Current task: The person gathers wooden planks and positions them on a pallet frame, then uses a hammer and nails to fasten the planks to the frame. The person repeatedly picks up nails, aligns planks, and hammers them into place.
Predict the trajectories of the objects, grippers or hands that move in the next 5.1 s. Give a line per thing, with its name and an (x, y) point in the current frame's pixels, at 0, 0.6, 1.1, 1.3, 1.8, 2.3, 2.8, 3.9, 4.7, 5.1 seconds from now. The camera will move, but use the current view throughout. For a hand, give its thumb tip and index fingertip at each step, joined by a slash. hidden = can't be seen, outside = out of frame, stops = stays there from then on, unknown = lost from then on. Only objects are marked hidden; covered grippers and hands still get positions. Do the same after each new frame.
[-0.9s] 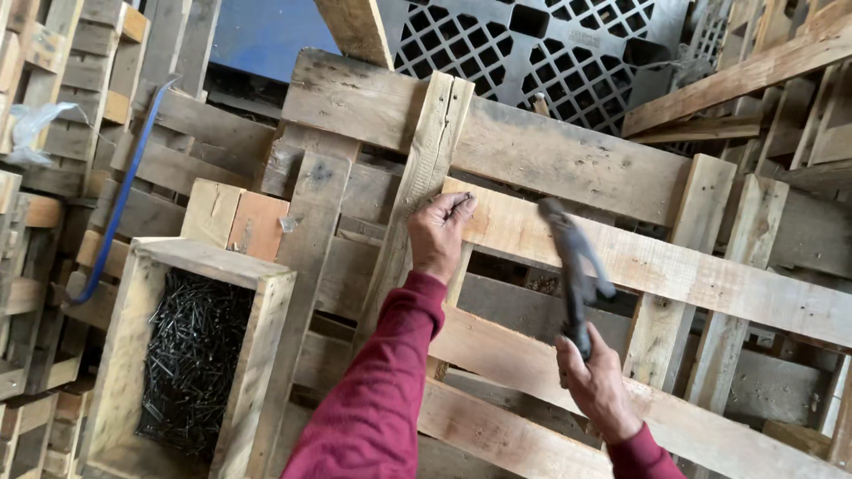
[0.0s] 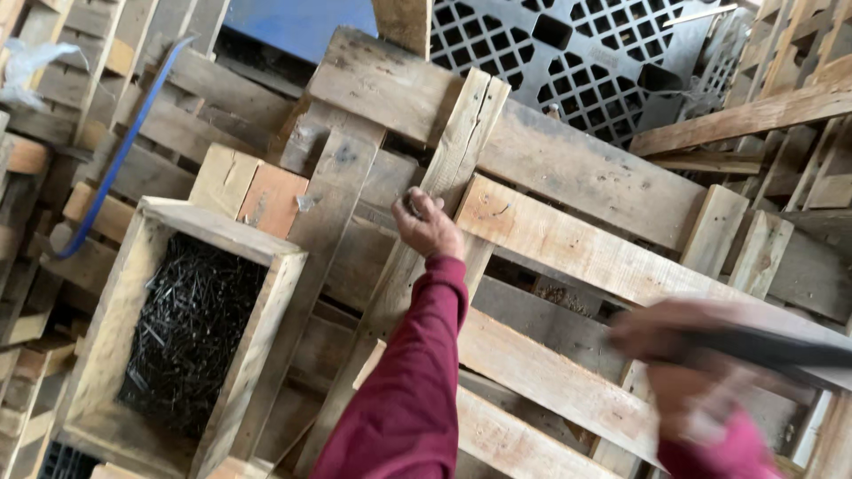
claw hammer: (785, 351) (575, 283) (564, 282) (682, 290) (778, 396) (779, 444) outside (710, 393) (633, 404) (700, 392)
handful of nails: (414, 205) (418, 208) (426, 202) (430, 204) (605, 346) (624, 408) (672, 472) (617, 296) (630, 263) (642, 292)
left hand: (413, 188)/(413, 188) (417, 187)/(420, 191) (429, 175)/(428, 182) (420, 179)/(428, 182) (603, 312)/(622, 315) (630, 377)/(640, 373) (680, 448)/(677, 444) (634, 304)/(631, 302) (651, 267)/(641, 262) (661, 302)/(655, 289)
right hand: (659, 332)/(635, 329) (565, 318)/(558, 334) (572, 325)/(568, 345) (650, 367)/(631, 366) (739, 450)/(705, 440) outside outside (715, 450)/(716, 463) (674, 472)/(685, 474) (701, 451)/(689, 461)

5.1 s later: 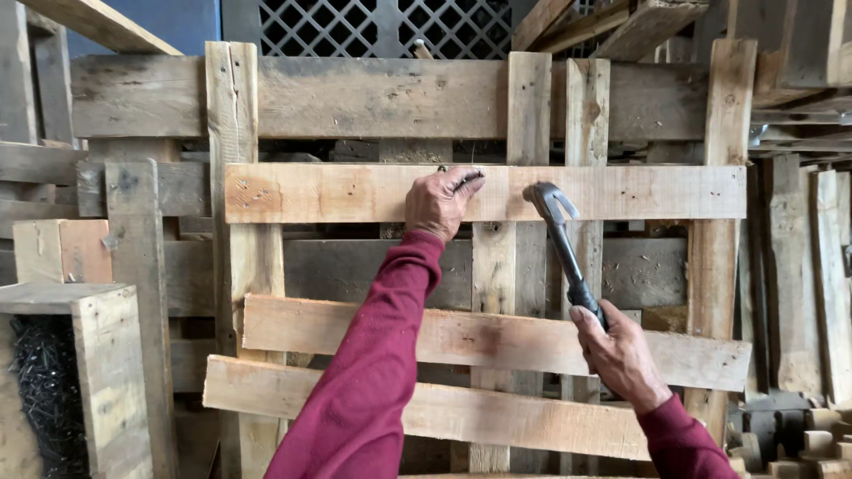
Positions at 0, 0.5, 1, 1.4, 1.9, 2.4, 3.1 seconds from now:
claw hammer: (566, 255) (677, 180) (658, 157) (564, 234) (551, 229) (602, 249) outside
handful of nails: (465, 181) (459, 168) (410, 164) (413, 154) (414, 150) (479, 191) (432, 152)
left hand: (484, 183)/(477, 173) (472, 156)/(473, 149) (408, 130)/(409, 118) (412, 132)/(393, 109) (414, 137)/(407, 116) (509, 194)/(503, 182) (438, 128)/(442, 138)
right hand: (576, 312)/(577, 326) (666, 287)/(634, 298) (652, 282)/(632, 284) (584, 279)/(577, 297) (568, 286)/(570, 301) (601, 317)/(593, 322) (710, 353)/(650, 338)

